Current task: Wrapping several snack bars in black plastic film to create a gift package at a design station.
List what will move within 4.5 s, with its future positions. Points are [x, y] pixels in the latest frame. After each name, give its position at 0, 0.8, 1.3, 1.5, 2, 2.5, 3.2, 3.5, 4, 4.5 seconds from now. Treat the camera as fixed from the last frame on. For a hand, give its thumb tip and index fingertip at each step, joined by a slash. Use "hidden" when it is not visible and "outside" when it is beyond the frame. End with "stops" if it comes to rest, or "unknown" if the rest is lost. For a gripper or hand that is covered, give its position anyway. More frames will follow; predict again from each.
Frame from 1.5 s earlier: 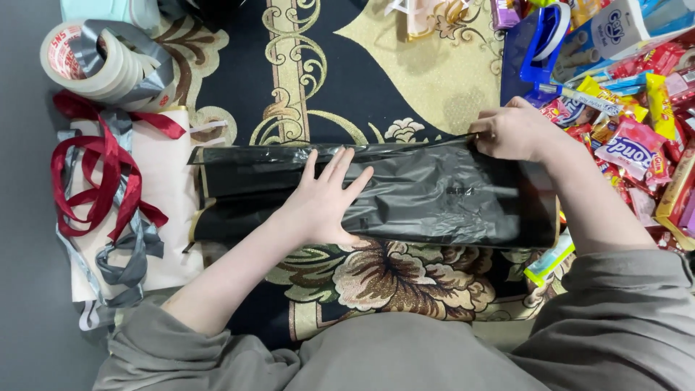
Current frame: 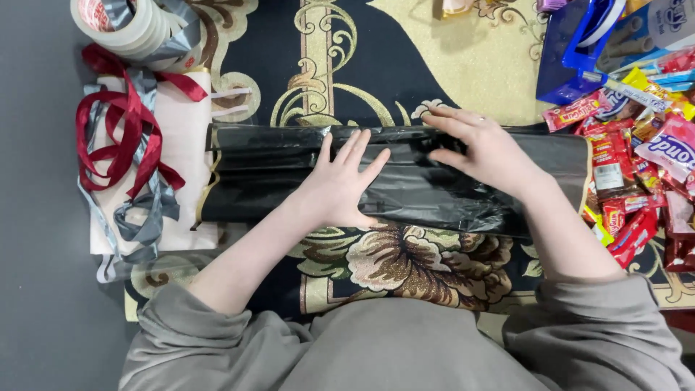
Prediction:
left hand: [371, 225]/[387, 152] [380, 228]/[401, 159] [382, 227]/[401, 159] [382, 225]/[400, 158] [394, 202]/[397, 154] [396, 164]/[398, 139] [397, 167]/[398, 139] [401, 179]/[397, 140] stops
right hand: [436, 152]/[428, 120] [441, 140]/[432, 139] [419, 111]/[415, 89] [420, 114]/[417, 108] [417, 137]/[415, 135] [463, 139]/[457, 133] [463, 167]/[443, 142] [570, 105]/[564, 84] [597, 58]/[595, 66] [586, 82]/[583, 86]

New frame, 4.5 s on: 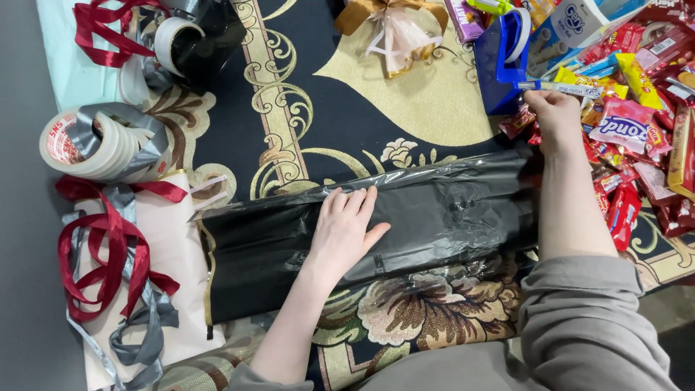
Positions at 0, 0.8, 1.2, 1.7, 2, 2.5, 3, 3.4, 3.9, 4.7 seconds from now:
piece of clear tape: hidden [411, 167] [378, 186] [375, 185] hidden hidden hidden hidden hidden hidden
left hand: [388, 223]/[373, 187] [387, 223]/[366, 185] [388, 223]/[368, 188] [388, 223]/[373, 197] [389, 224]/[374, 196] [387, 214]/[377, 191] [422, 214]/[403, 182] [434, 230]/[407, 179] stops
right hand: [526, 92]/[526, 96] [434, 166]/[417, 158] [401, 191]/[384, 185] [399, 191]/[381, 181] [402, 189]/[385, 168] [455, 168]/[441, 158] [510, 115]/[506, 102] [535, 71]/[531, 76] [533, 71]/[535, 77] [526, 103]/[525, 103]

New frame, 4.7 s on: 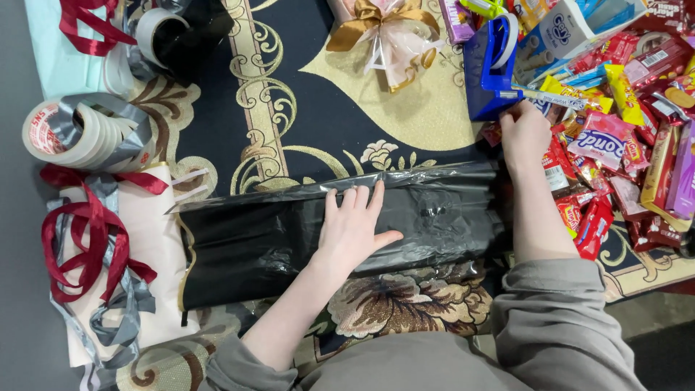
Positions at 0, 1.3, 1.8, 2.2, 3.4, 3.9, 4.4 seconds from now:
piece of clear tape: hidden [400, 171] [422, 158] [400, 181] hidden hidden hidden
right hand: [509, 112]/[509, 111] [410, 181]/[400, 171] [432, 165]/[424, 153] [412, 184]/[401, 180] [515, 84]/[513, 88] [514, 87]/[517, 96] [506, 112]/[505, 113]

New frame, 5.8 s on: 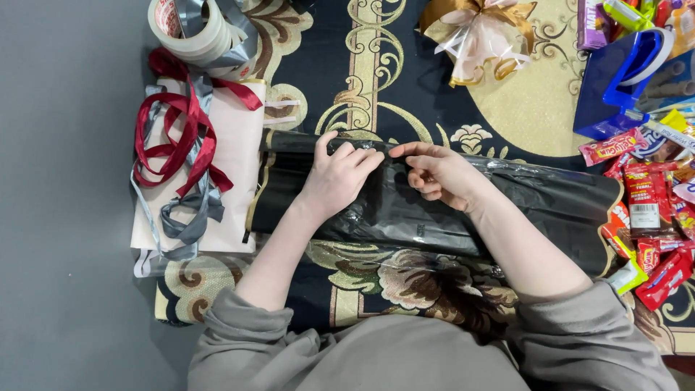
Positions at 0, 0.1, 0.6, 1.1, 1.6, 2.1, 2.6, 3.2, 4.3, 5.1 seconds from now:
black plastic-wrapped package: [426, 200] [426, 200] [426, 199] [433, 203] [435, 200] [436, 201] [437, 200] [441, 200] [447, 190] [440, 188]
left hand: [367, 162]/[379, 156] [368, 164]/[381, 158] [371, 182]/[382, 173] [388, 263]/[385, 259] [393, 253]/[396, 251] [400, 249]/[401, 249] [416, 243]/[420, 242] [414, 242]/[417, 242] [420, 232]/[424, 226] [454, 230]/[446, 225]
right hand: [410, 161]/[394, 152] [408, 162]/[393, 153] [460, 171]/[449, 166] [447, 274]/[447, 272] [482, 264]/[482, 260] [483, 267]/[476, 262] [478, 254]/[475, 251] [461, 255]/[454, 247] [459, 231]/[468, 223] [513, 228]/[520, 224]

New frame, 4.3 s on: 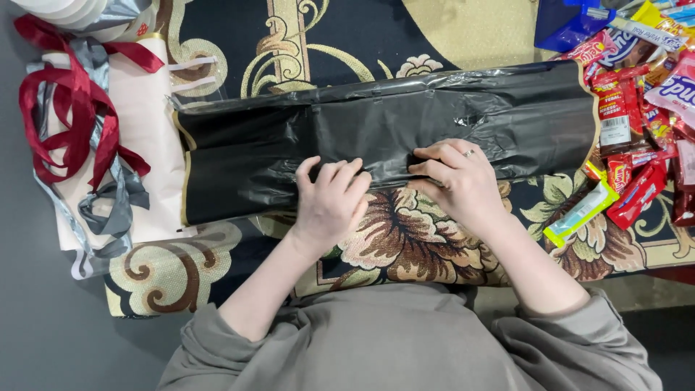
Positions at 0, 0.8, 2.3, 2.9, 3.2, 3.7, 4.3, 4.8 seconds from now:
black plastic-wrapped package: [389, 136] [381, 134] [381, 135] [381, 133] [376, 133] stops
left hand: [364, 187]/[367, 180] [401, 180]/[392, 175] [402, 182]/[404, 164] [401, 179]/[406, 159] [405, 177]/[407, 157] [381, 186]/[377, 171] [362, 182]/[357, 188] [367, 179]/[363, 179]
right hand: [409, 180]/[416, 169] [466, 167]/[473, 161] [575, 39]/[578, 40] [452, 179]/[459, 137] [457, 167]/[466, 127] [413, 177]/[419, 151] [395, 181]/[397, 142] [394, 174]/[394, 136]

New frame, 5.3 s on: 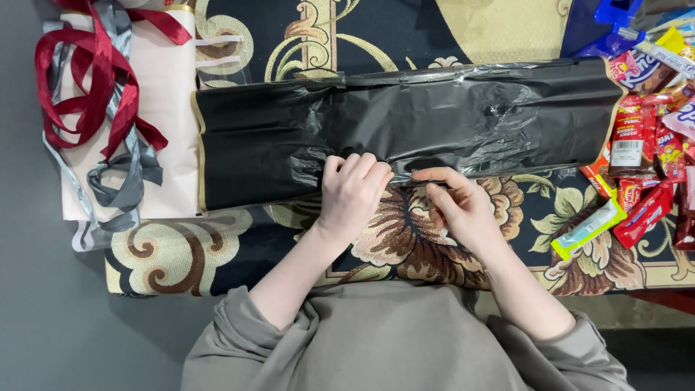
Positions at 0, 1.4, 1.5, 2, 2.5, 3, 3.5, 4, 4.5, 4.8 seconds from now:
piece of clear tape: hidden hidden hidden hidden hidden hidden [628, 43] [546, 91] [443, 151] [354, 194]
left hand: [391, 171]/[385, 173] [333, 185]/[332, 187] [334, 184]/[333, 185] [354, 181]/[350, 185] [354, 181]/[349, 173] [344, 165]/[344, 167] [348, 181]/[340, 180] [342, 183]/[340, 174] [338, 180]/[334, 181] [338, 178]/[335, 182]
right hand: [428, 188]/[413, 175] [412, 187]/[404, 171] [407, 186]/[402, 171] [456, 142]/[450, 130] [636, 31]/[634, 31] [639, 33]/[666, 47] [628, 58]/[633, 66] [604, 74]/[611, 70] [465, 146]/[481, 109] [379, 204]/[382, 182]

